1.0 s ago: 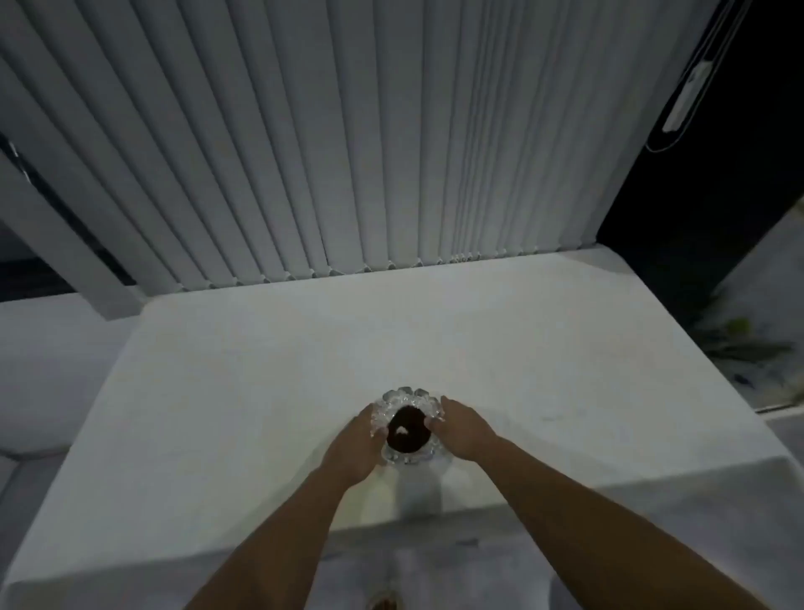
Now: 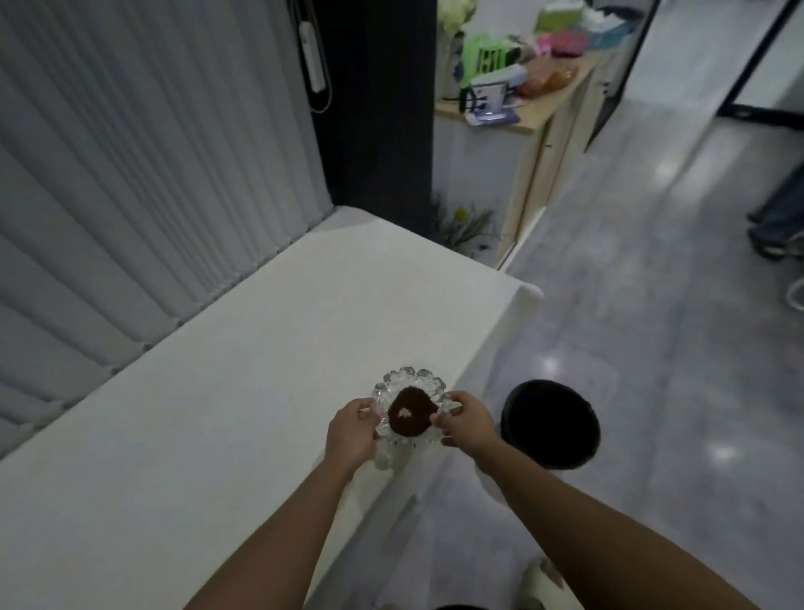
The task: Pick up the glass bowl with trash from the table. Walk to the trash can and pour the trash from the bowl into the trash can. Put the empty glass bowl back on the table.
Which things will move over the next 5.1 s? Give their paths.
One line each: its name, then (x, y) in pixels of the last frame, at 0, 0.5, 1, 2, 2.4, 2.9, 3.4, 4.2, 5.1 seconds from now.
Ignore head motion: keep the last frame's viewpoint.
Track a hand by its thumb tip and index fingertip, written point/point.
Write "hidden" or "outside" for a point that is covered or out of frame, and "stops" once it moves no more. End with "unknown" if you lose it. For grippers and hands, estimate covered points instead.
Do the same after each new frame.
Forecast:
clear scalloped glass bowl: (411, 406) (591, 393) (588, 394) (561, 407) (566, 412) (558, 420) (539, 439) (541, 435) (562, 395)
left hand: (378, 411)/(384, 408) (561, 389)/(555, 386) (565, 385)/(560, 382) (541, 400)/(546, 390) (544, 404)/(551, 394) (543, 409)/(548, 400) (507, 413)/(505, 397) (503, 413)/(505, 402) (547, 390)/(539, 383)
right hand: (432, 421)/(443, 400) (613, 403)/(618, 391) (604, 407)/(611, 399) (577, 420)/(581, 406) (580, 427)/(586, 413) (565, 433)/(565, 415) (552, 449)/(549, 432) (554, 449)/(554, 429) (576, 404)/(572, 402)

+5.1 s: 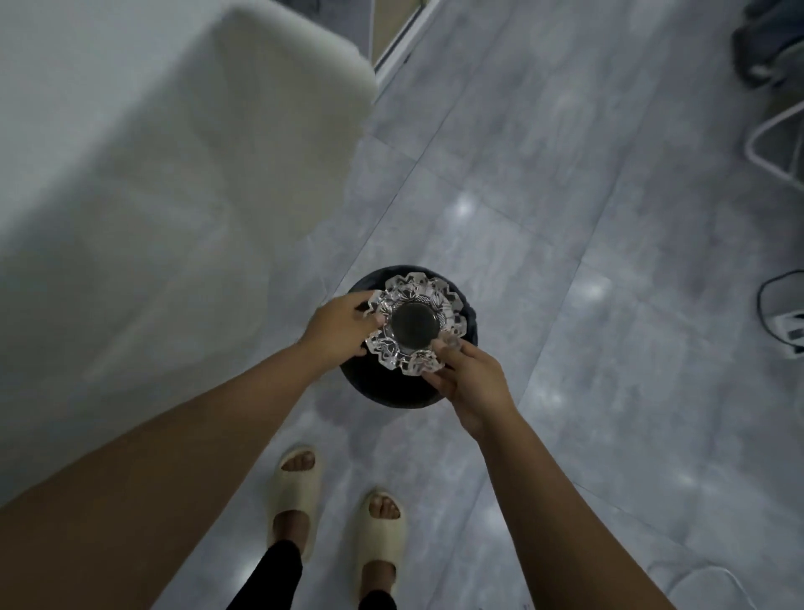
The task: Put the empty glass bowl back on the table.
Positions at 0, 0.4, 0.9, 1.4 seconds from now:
clear scalloped glass bowl: (415, 323) (386, 259) hidden hidden
left hand: (385, 315)/(379, 294) (309, 245)/(294, 194) unknown
right hand: (434, 344)/(430, 335) (432, 304)/(414, 295) unknown

